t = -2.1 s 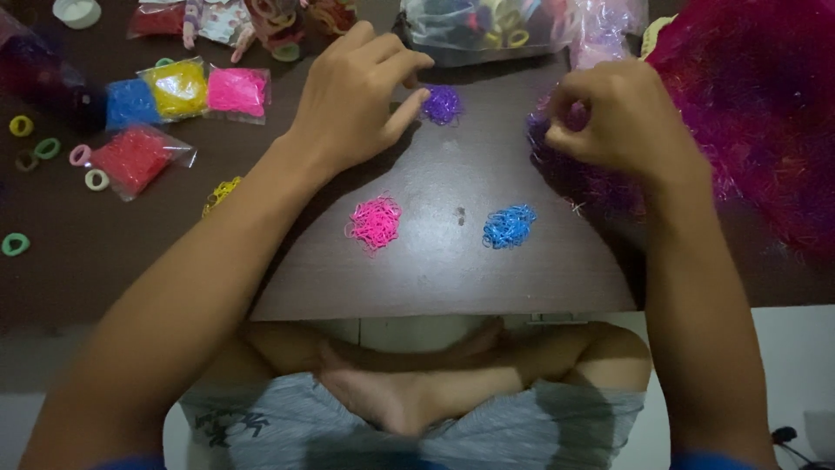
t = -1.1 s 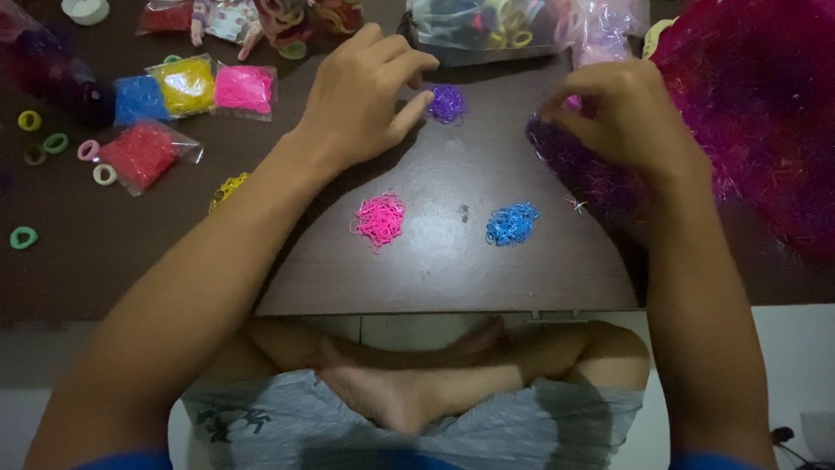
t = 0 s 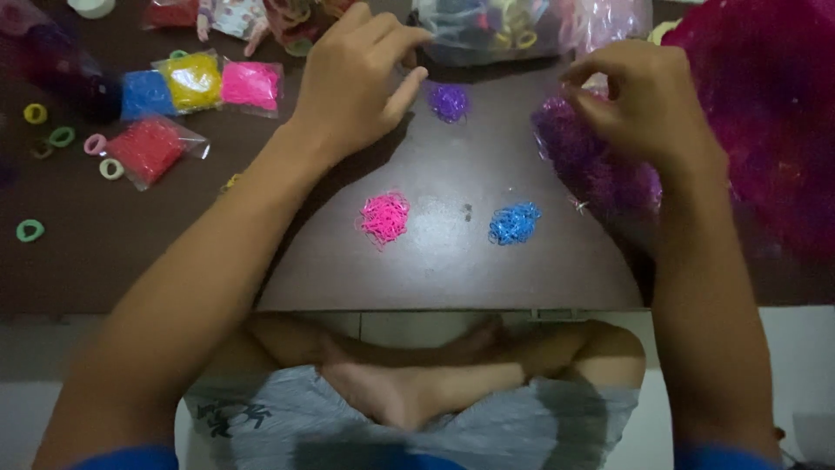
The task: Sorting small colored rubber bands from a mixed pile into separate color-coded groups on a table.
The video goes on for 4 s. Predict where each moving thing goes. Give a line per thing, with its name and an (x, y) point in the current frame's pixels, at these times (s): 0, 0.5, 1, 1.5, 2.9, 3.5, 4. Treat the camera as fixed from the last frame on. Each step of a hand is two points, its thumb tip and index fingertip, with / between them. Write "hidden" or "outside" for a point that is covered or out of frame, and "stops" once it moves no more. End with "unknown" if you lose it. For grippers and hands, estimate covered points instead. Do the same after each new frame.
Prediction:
pink rubber band: hidden hidden hidden hidden (499, 131) (401, 210) (397, 207)
left hand: (416, 65)/(426, 38) (397, 51)/(394, 48) (405, 55)/(401, 49) (408, 55)/(404, 49) (487, 151)/(486, 124) (386, 205)/(400, 210) (378, 206)/(386, 215)
right hand: (574, 90)/(570, 77) (573, 110)/(564, 99) (530, 198)/(513, 190) (572, 109)/(568, 102) (514, 145)/(507, 131) (543, 84)/(539, 54) (547, 76)/(542, 54)

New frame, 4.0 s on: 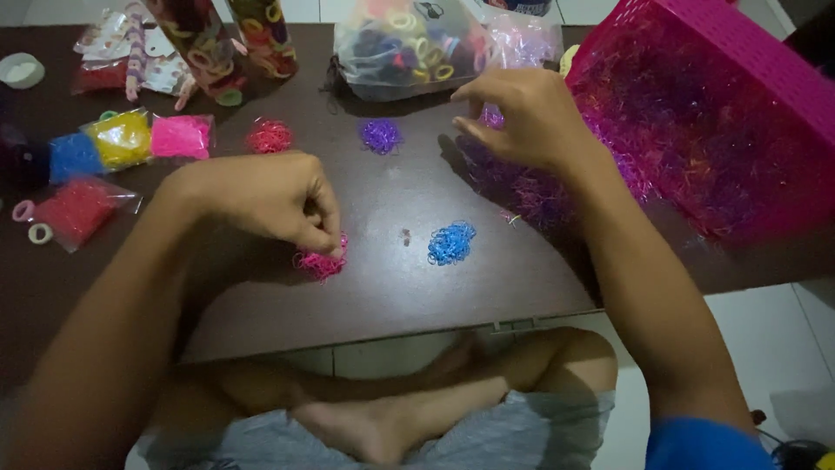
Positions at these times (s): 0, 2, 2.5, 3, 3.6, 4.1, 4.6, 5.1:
right hand: (465, 117)/(456, 99) (507, 123)/(498, 107) (509, 121)/(494, 105) (507, 124)/(493, 108) (487, 115)/(475, 101) (464, 122)/(459, 117) (464, 128)/(463, 123) (463, 131)/(459, 127)

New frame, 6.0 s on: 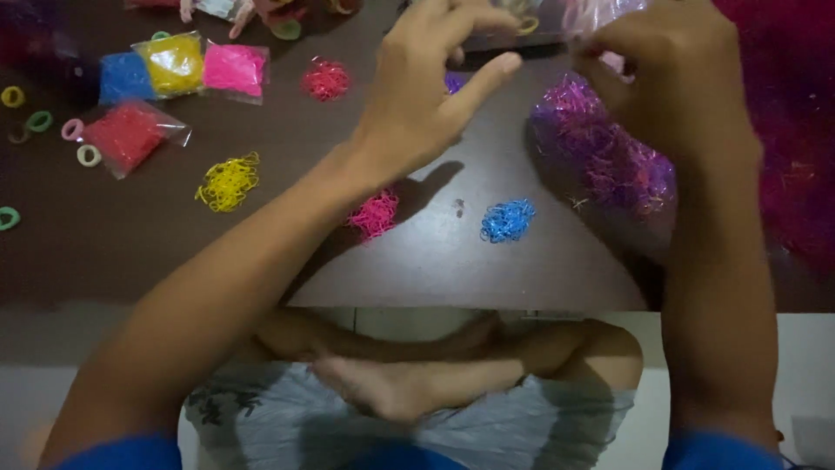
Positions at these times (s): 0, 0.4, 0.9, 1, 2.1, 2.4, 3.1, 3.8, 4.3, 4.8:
left hand: (512, 60)/(513, 22) (494, 76)/(494, 50) (494, 82)/(494, 56) (494, 82)/(493, 57) (494, 119)/(503, 96) (492, 126)/(500, 104) (405, 121)/(396, 117) (235, 178)/(223, 158) (417, 39)/outside (456, 67)/(471, 30)
right hand: (583, 57)/(579, 55) (610, 104)/(598, 89) (599, 209)/(585, 189) (603, 212)/(589, 196) (599, 130)/(589, 114) (588, 124)/(583, 111) (548, 72)/(560, 69) (575, 89)/(575, 79) (567, 85)/(562, 70) (578, 92)/(582, 82)

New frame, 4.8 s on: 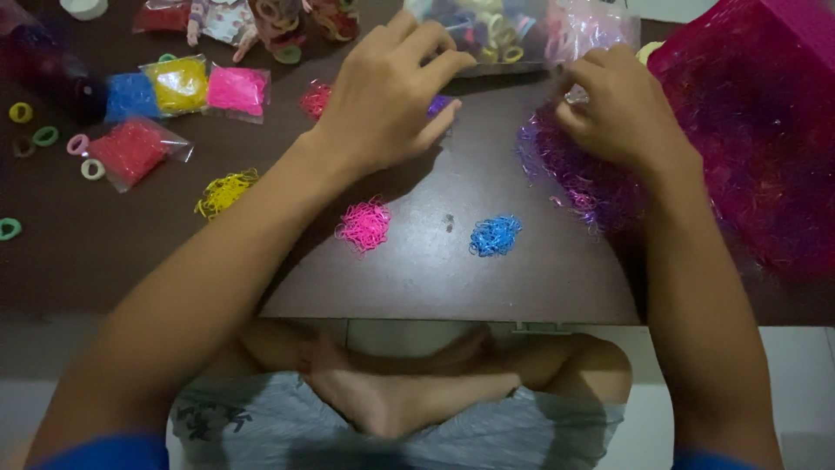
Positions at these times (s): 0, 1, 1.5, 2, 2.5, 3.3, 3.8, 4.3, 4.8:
red rubber band: hidden hidden (498, 125) (410, 117) (339, 110) hidden hidden hidden hidden
left hand: (450, 88)/(464, 54) (465, 124)/(481, 93) (483, 128)/(481, 119) (392, 73)/(390, 76) (327, 78)/(309, 51) (378, 63)/(365, 55) (387, 74)/(376, 63) (399, 78)/(386, 66) (441, 96)/(444, 70)
right hand: (564, 110)/(568, 101) (556, 119)/(557, 111) (509, 119)/(511, 122) (560, 90)/(548, 98) (579, 106)/(565, 98) (570, 172)/(553, 156) (554, 186)/(547, 169) (579, 134)/(564, 116) (553, 112)/(548, 106)

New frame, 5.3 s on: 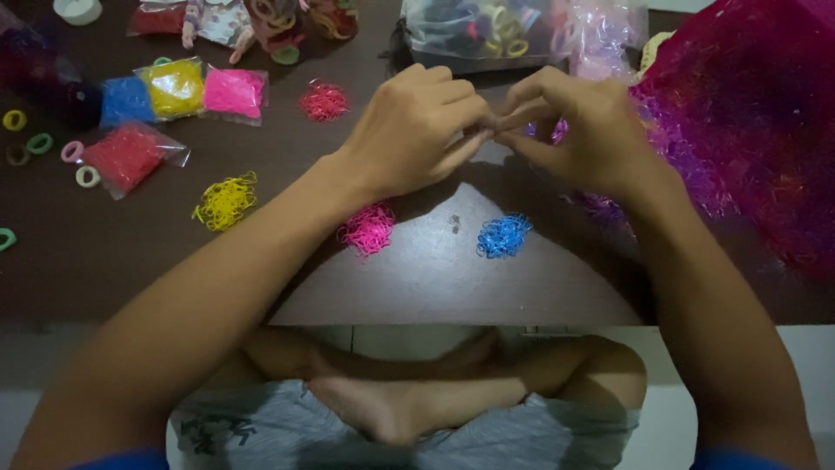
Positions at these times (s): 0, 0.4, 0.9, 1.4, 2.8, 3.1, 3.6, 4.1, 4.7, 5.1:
left hand: (481, 126)/(479, 123) (430, 90)/(422, 90) (431, 94)/(421, 84) (431, 95)/(426, 78) (435, 72)/(429, 58) (435, 73)/(429, 59) (436, 75)/(425, 68) (435, 75)/(428, 65) (469, 116)/(471, 94) (480, 134)/(477, 132)
right hand: (509, 133)/(514, 102) (551, 121)/(547, 108) (537, 156)/(531, 147) (537, 144)/(534, 133) (560, 128)/(565, 115) (569, 128)/(568, 111) (573, 125)/(573, 114) (577, 127)/(575, 113) (541, 117)/(542, 116) (516, 128)/(521, 129)

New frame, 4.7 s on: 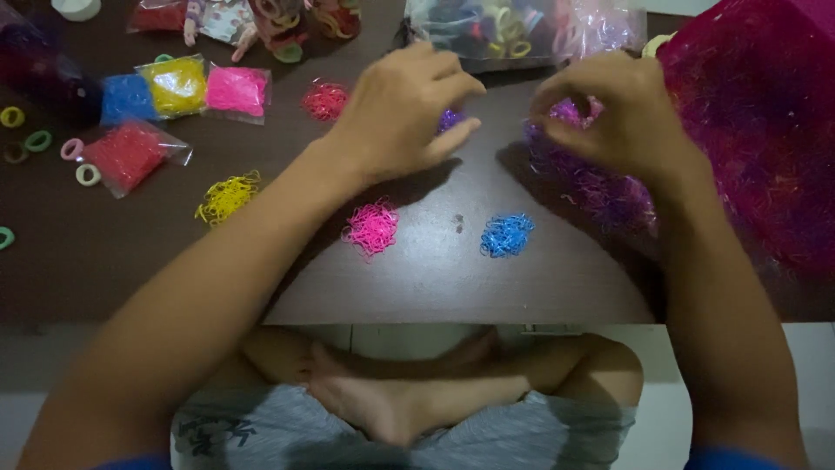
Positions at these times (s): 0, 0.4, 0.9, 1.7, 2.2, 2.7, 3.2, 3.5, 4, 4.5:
pink rubber band: hidden (499, 134) (440, 153) hidden hidden hidden hidden hidden hidden hidden
left hand: (468, 113)/(470, 90) (480, 131)/(476, 129) (415, 148)/(411, 144) (395, 277)/(373, 198) (397, 243)/(376, 190) (394, 242)/(379, 187) (395, 244)/(376, 192) stops
right hand: (541, 114)/(542, 112) (515, 125)/(521, 125) (551, 97)/(554, 98) (594, 97)/(585, 92) (594, 131)/(581, 120) (579, 149)/(571, 139) (580, 138)/(584, 132) (579, 141)/(580, 129) (588, 155)/(578, 135) (570, 137)/(568, 135)

